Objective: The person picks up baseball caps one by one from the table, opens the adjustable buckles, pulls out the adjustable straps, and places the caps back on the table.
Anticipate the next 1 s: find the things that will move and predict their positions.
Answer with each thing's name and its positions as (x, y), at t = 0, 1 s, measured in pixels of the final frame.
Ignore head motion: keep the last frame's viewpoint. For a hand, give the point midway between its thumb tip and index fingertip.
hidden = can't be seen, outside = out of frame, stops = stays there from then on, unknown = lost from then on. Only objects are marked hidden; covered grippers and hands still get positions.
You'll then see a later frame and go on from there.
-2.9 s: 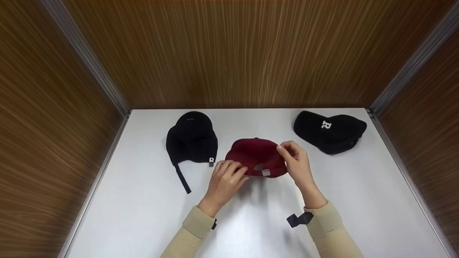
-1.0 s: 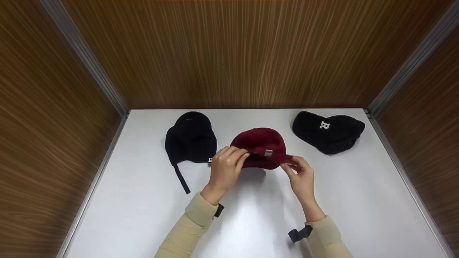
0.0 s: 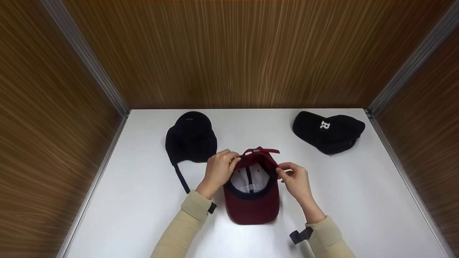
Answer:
left hand: (244, 156) (248, 168)

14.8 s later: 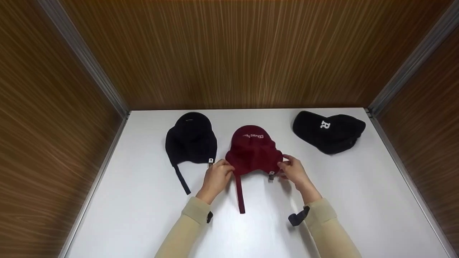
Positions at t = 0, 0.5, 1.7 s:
burgundy baseball cap with white lettering: (253, 151) (251, 153) (241, 142)
right hand: (285, 157) (275, 157) (263, 145)

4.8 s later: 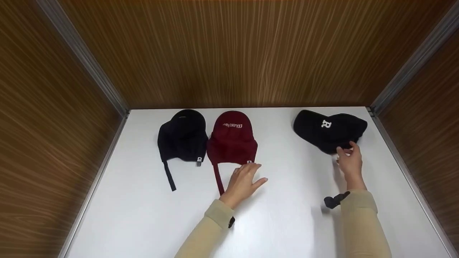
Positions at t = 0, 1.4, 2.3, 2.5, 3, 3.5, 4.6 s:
black baseball cap with white R logo: (331, 131) (321, 140) (306, 153) (305, 153) (304, 154) (299, 158) (296, 165)
left hand: (267, 170) (284, 175) (285, 171) (288, 169) (293, 169) (289, 168) (282, 158)
right hand: (349, 142) (323, 151) (310, 158) (332, 155) (333, 162) (326, 161) (322, 158)

